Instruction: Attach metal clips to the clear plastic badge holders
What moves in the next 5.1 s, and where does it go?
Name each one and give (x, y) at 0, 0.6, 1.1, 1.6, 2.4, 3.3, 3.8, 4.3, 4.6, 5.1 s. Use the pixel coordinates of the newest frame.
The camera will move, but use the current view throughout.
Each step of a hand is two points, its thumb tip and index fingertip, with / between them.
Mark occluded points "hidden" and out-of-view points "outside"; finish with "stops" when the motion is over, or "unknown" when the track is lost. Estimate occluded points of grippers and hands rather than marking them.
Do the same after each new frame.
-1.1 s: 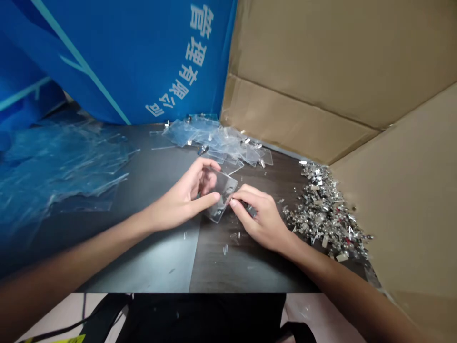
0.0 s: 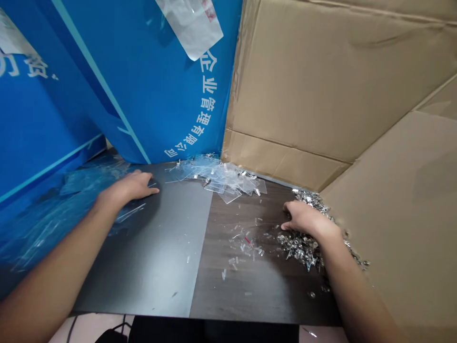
clear plastic badge holder: hidden hidden (154, 178) (216, 216) (223, 220) (214, 225) stops
small metal clip: hidden hidden (279, 206) (234, 232) (236, 230) (231, 227) (229, 227) (234, 225) (229, 226) (226, 229)
left hand: (165, 192)/(150, 184) (154, 192)/(145, 188) (155, 171)/(155, 175) (223, 210)/(218, 196) (226, 218)/(230, 205) (220, 223)/(226, 196) (218, 223)/(225, 203) (218, 222)/(222, 205) stops
right hand: (285, 227)/(285, 216) (288, 220)/(285, 219) (282, 208)/(277, 205) (235, 229)/(228, 240) (226, 221)/(228, 220) (224, 225)/(227, 224) (226, 226)/(225, 226) (231, 221)/(224, 220) (227, 227)/(225, 219) (225, 230)/(225, 218)

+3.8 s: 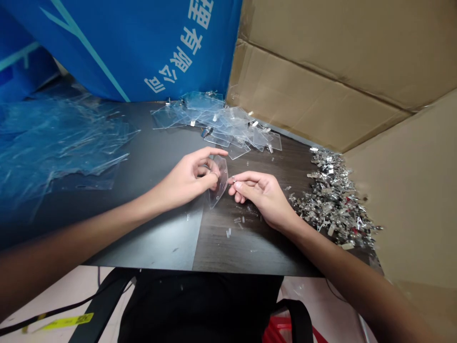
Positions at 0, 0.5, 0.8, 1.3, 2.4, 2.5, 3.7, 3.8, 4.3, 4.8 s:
left hand: (220, 180)/(229, 157) (220, 179)/(225, 160) (219, 179)/(224, 160) (219, 180)/(223, 160) (220, 180)/(225, 159) (220, 180)/(225, 159) (220, 179)/(225, 157) (222, 180)/(226, 159) (223, 184)/(231, 153) (228, 190)/(235, 155)
right hand: (230, 184)/(228, 184) (238, 179)/(227, 177) (233, 185)/(230, 175) (230, 188)/(229, 174) (232, 188)/(238, 199) (232, 189)/(237, 199) (233, 192)/(228, 186) (233, 191)/(229, 186) (230, 191)/(231, 193) (231, 189)/(233, 190)

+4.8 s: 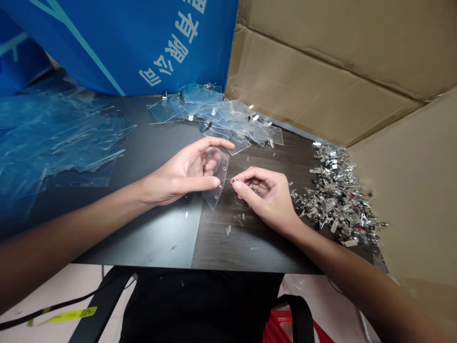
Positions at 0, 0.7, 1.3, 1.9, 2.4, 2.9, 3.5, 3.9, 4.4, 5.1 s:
clear plastic badge holder: (215, 178) (216, 173) (220, 179) (209, 180) (177, 82) (156, 122) (160, 118) (164, 128) stops
small metal clip: (235, 181) (231, 183) (234, 187) (228, 187) (158, 92) (161, 98) stops
left hand: (226, 186)/(233, 150) (231, 183)/(225, 148) (234, 188)/(229, 156) (216, 168)/(222, 168) (146, 71)/(150, 86) (141, 132)/(126, 118) (171, 129)/(166, 108) (133, 119)/(121, 109) (129, 123)/(110, 119) (115, 73)/(117, 73)
right hand: (229, 185)/(232, 187) (235, 189)/(225, 188) (233, 190)/(233, 195) (234, 190)/(233, 192) (277, 158)/(273, 158) (297, 182)/(299, 173) (309, 172)/(300, 169) (311, 169)/(300, 164) (311, 167)/(300, 161) (290, 152)/(280, 145)

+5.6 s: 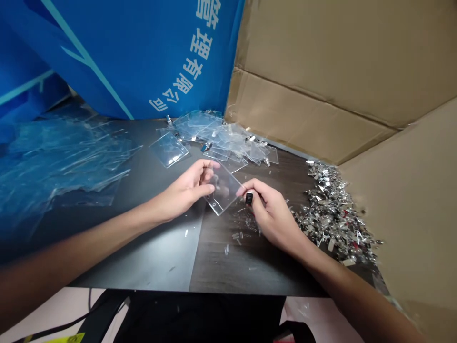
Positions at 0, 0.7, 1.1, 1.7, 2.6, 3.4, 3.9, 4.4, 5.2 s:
clear plastic badge holder: (221, 188) (221, 207) (226, 196) (221, 198) (235, 211) (214, 200) (209, 196) (218, 200) (215, 199)
small metal clip: (248, 198) (242, 210) (247, 205) (241, 209) hidden (240, 197) (235, 197) (229, 206) (230, 209)
left hand: (217, 189)/(219, 169) (227, 190)/(221, 197) (231, 207)/(230, 173) (228, 200)/(230, 176) (244, 208)/(231, 211) (231, 198)/(227, 189) (222, 195)/(215, 171) (224, 198)/(218, 176) (223, 204)/(231, 175)
right hand: (249, 193)/(235, 199) (221, 220)/(228, 221) (230, 204)/(234, 210) (223, 212)/(234, 170) (243, 210)/(233, 211) (240, 193)/(230, 182) (231, 197)/(236, 202) (223, 209)/(233, 212) (225, 215)/(221, 217)

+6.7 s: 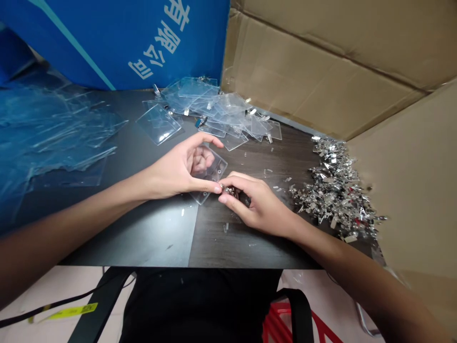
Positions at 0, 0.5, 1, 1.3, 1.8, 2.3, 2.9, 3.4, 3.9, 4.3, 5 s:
clear plastic badge holder: (208, 174) (211, 181) (216, 176) (201, 157) (164, 93) hidden hidden hidden hidden hidden hidden
small metal clip: (228, 191) (225, 191) (229, 182) (228, 167) hidden hidden hidden hidden hidden hidden hidden
clear plastic badge holder: hidden hidden hidden hidden hidden hidden hidden (121, 104) (168, 131) (219, 161) (225, 175)
small metal clip: hidden hidden hidden hidden hidden hidden hidden hidden (282, 158) (256, 164) (253, 180)
left hand: (223, 189)/(222, 149) (227, 199)/(226, 152) (214, 173)/(220, 155) (200, 142)/(194, 147) (159, 93)/(150, 74) unknown
right hand: (219, 197)/(216, 198) (224, 192)/(218, 200) (230, 181)/(221, 190) (232, 171)/(223, 167) (250, 157)/(244, 152) (292, 172)/(295, 166) (306, 169)/(297, 165) (301, 168)/(296, 160) (279, 148)/(273, 156) (250, 149)/(253, 163) (220, 184)/(233, 190)

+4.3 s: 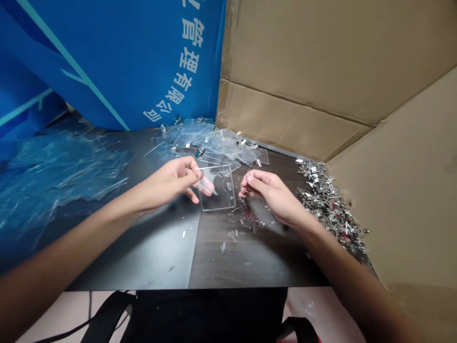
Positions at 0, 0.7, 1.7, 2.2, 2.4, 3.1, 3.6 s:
clear plastic badge holder: (216, 188) (222, 199) (210, 199) (212, 200) (214, 200) stops
small metal clip: (246, 189) (244, 203) (241, 193) (228, 200) (225, 205) stops
left hand: (212, 172)/(198, 178) (222, 196)/(218, 179) (216, 195)/(220, 174) (216, 197)/(219, 179) (216, 197)/(218, 179) (221, 200)/(207, 184) (222, 202)/(212, 178)
right hand: (240, 177)/(244, 188) (218, 207)/(228, 211) (228, 190)/(225, 201) (226, 203)/(230, 201) (221, 202)/(228, 209) (217, 203)/(228, 211) (220, 210)/(218, 210)

